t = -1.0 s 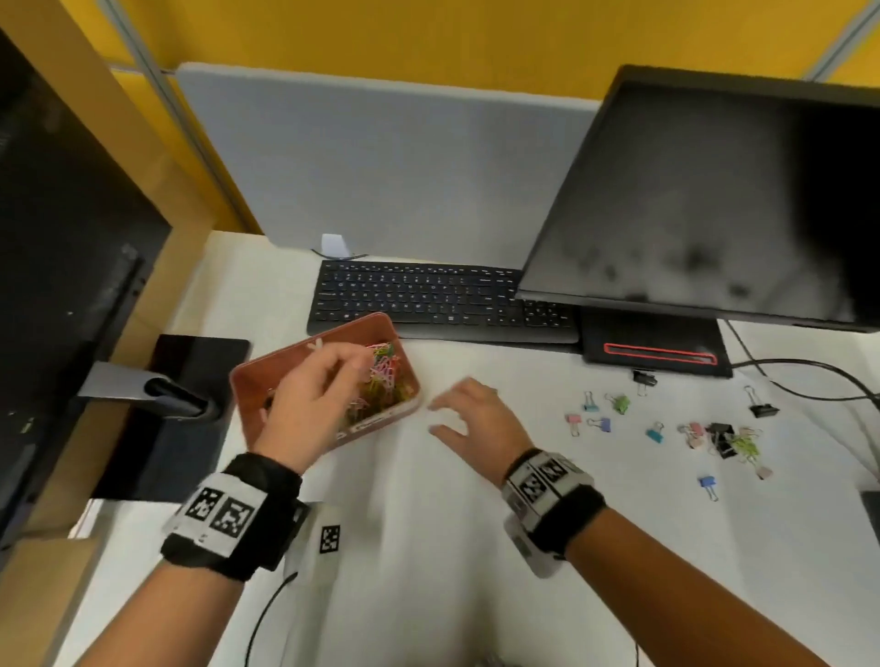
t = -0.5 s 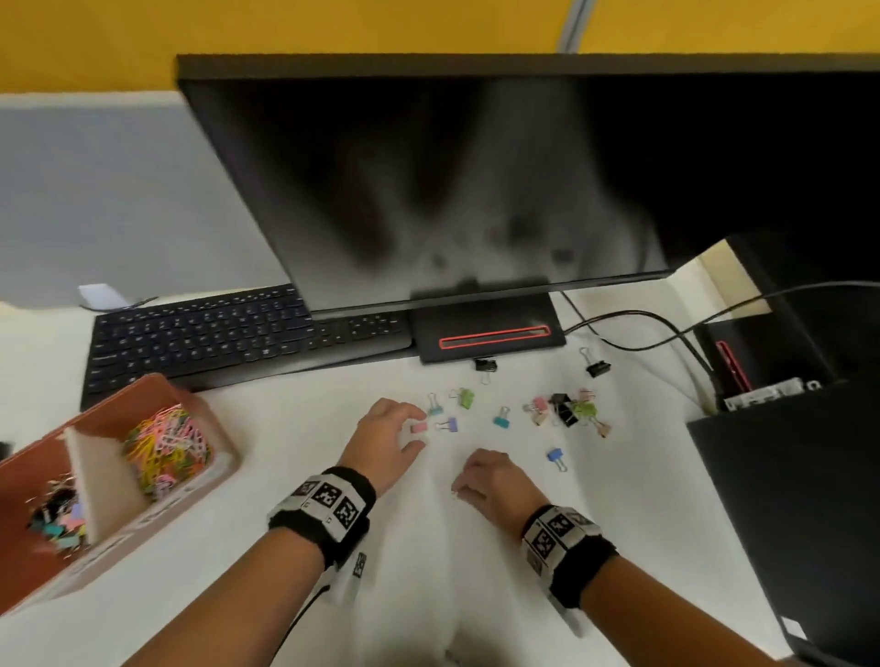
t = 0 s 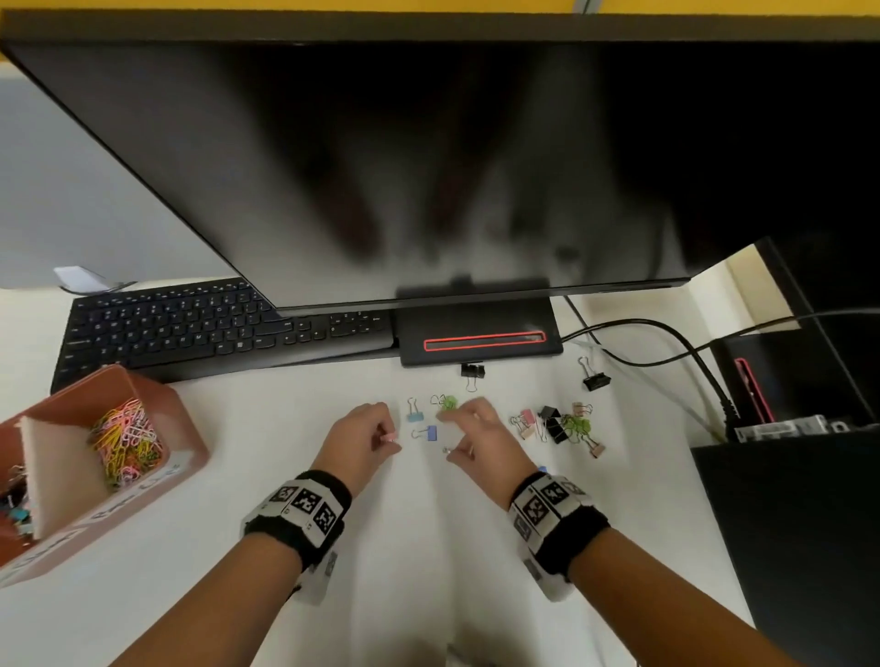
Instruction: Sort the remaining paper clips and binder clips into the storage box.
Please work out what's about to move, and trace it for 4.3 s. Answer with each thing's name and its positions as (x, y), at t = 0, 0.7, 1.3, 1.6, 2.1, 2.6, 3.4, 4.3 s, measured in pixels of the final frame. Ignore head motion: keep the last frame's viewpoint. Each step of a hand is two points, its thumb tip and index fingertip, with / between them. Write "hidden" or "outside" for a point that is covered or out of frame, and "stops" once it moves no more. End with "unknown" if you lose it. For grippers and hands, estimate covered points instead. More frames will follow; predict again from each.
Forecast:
light blue binder clip: (414, 415) (388, 435) (153, 507) hidden hidden hidden hidden hidden
purple-blue binder clip: (430, 433) (429, 433) (282, 500) outside hidden hidden hidden hidden
teal binder clip: (489, 439) (489, 439) (489, 439) (489, 439) (489, 439) (502, 440) hidden (209, 479)
black binder clip: (473, 371) (473, 371) (473, 371) (473, 371) (473, 371) (473, 371) hidden (167, 494)
pink binder clip: (527, 418) (527, 418) (527, 418) (527, 418) (527, 418) (527, 418) (517, 423) (301, 484)
left hand: (395, 450)/(390, 441) (381, 445)/(389, 438) (171, 519)/(148, 520) outside (189, 465)/(195, 447) (510, 447)/(495, 420) (492, 403)/(491, 406) (212, 493)/(208, 489)
right hand: (455, 452)/(437, 422) (439, 434)/(427, 424) (278, 511)/(274, 501) outside (328, 482)/(322, 457) (541, 478)/(536, 463) (526, 434)/(507, 409) (304, 501)/(287, 471)

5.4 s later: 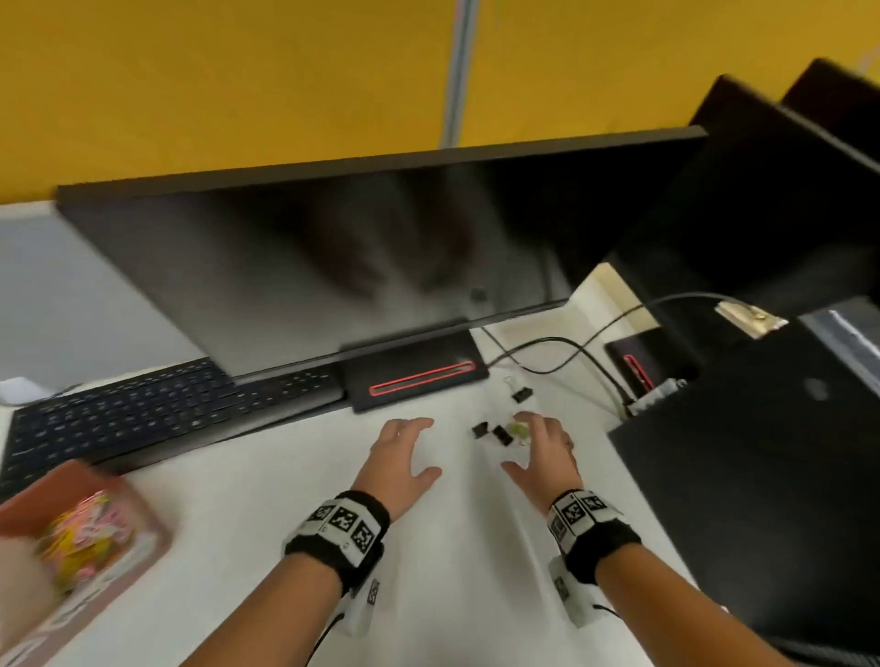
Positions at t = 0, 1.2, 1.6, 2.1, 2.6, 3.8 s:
black binder clip: (480, 429) (441, 441) (433, 453) (432, 470) (493, 447) hidden
black binder clip: (503, 435) (454, 438) (446, 448) (446, 461) hidden hidden
lime green binder clip: (518, 430) (520, 398) (503, 409) (546, 431) (535, 464) outside
left hand: (434, 470)/(428, 425) (455, 446)/(457, 442) (448, 455)/(447, 453) (448, 464)/(444, 468) (511, 447)/(511, 437) outside
right hand: (501, 466)/(511, 421) (511, 408)/(518, 393) (506, 415)/(492, 400) (537, 437)/(534, 434) (526, 482)/(522, 456) outside

